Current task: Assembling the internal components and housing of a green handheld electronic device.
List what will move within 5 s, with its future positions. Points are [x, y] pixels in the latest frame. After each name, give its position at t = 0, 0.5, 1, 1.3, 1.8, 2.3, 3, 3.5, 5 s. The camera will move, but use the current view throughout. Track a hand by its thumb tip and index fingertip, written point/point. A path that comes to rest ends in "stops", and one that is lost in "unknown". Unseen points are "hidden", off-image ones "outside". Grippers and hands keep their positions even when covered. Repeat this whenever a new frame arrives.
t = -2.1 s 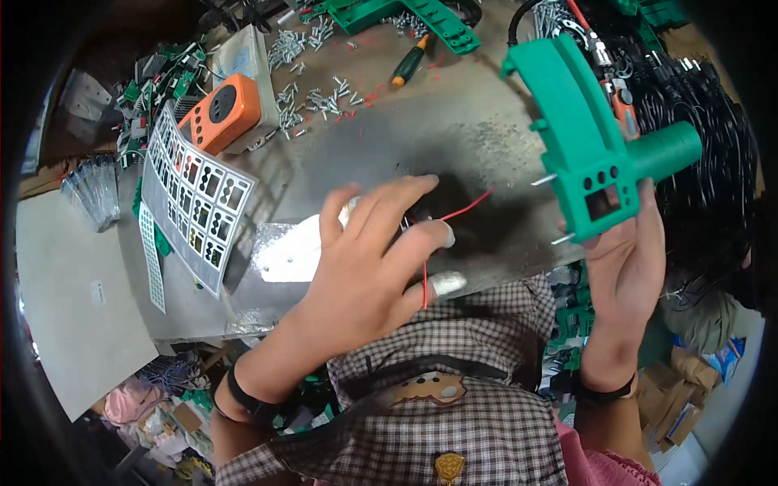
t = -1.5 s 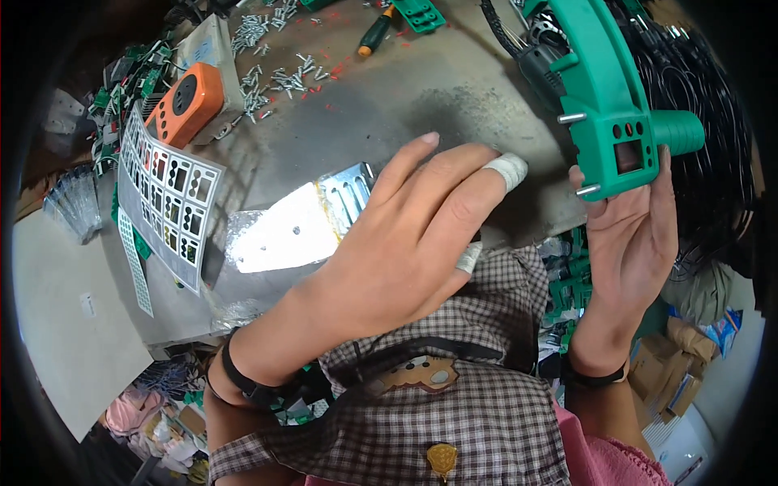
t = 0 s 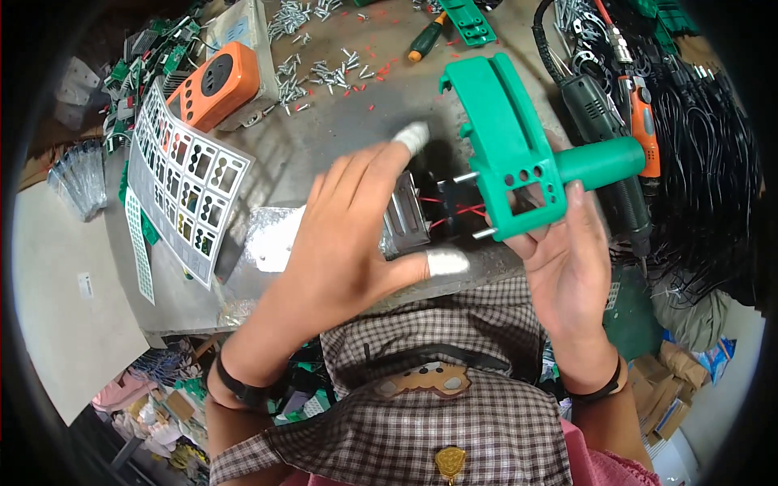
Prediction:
green plastic housing half: [520, 156] [502, 164] [468, 149] [466, 171] [455, 165] [465, 180] [453, 185] [460, 185] [432, 174]
bubble-wrapped metal heating plate with red wires: [304, 234] [302, 234] [345, 244] stops
dark green electric screwdriver: [604, 140] [604, 140] [604, 140] [605, 133] [659, 196] [603, 187] [627, 166] [610, 152] [608, 125]
left hand: [428, 254]/[413, 133] [445, 260]/[426, 142] [447, 171]/[392, 60] [459, 148]/[452, 132] [452, 128]/[453, 121] [455, 145]/[453, 138] [428, 100]/[436, 98] [431, 116]/[435, 112] [133, 227]/[111, 221]
right hand: [584, 182]/[540, 143] [559, 189]/[533, 146] [511, 162]/[480, 128] [577, 186]/[580, 155] [732, 166]/[698, 98] [707, 152]/[684, 133] [729, 154]/[696, 100] [710, 111]/[687, 96] [626, 168]/[633, 95]

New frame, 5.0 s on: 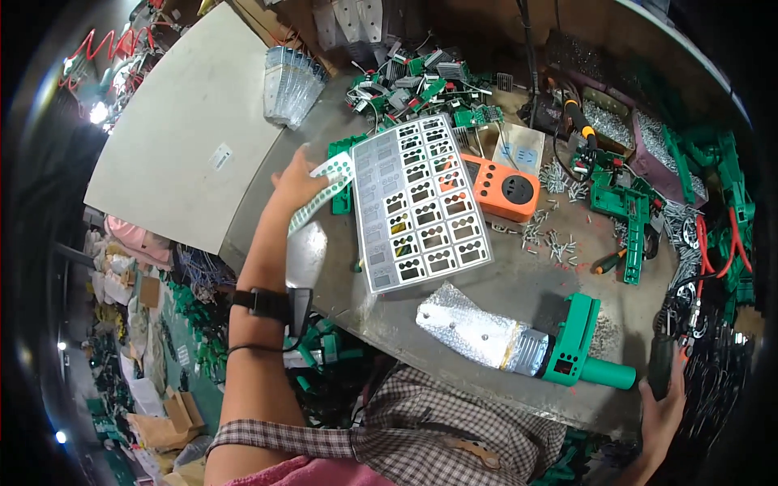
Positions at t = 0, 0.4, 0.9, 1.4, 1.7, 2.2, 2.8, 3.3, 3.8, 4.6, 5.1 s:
green plastic housing half: [577, 350] [577, 350] [577, 350] [577, 350] [573, 349] [574, 352] [576, 359] [561, 358] stops
bubble-wrapped metal heating plate with red wires: [480, 334] [480, 334] [480, 334] [480, 334] [480, 334] [466, 300] [460, 312] [439, 303] stops
dark green electric screwdriver: [660, 362] [650, 377] stops
sheet of round green stickers: [319, 194] [471, 314] [535, 339] [502, 350] [373, 220] [337, 204] stops
small green circuit board with wires: hidden hidden hidden hidden hidden hidden [669, 201] [664, 216] [606, 345] [604, 401] [630, 400]
left hand: [324, 175]/[308, 149] [480, 314]/[503, 281] [553, 332]/[581, 261] [545, 325]/[553, 270] [393, 199]/[391, 142] [536, 369]/[571, 333] [536, 379]/[573, 353] [604, 297]/[609, 222] [590, 313]/[591, 296] [516, 379]/[551, 363] [553, 319]/[581, 296]
right hand: [654, 392]/[684, 349] [536, 333]/[588, 244] [583, 342]/[593, 332] [599, 362]/[593, 341] [591, 389]/[606, 349] [590, 349]/[593, 333] [657, 202]/[661, 190] [674, 254]/[674, 244] [601, 359]/[620, 313] [578, 396]/[595, 373] [607, 391]/[624, 380]

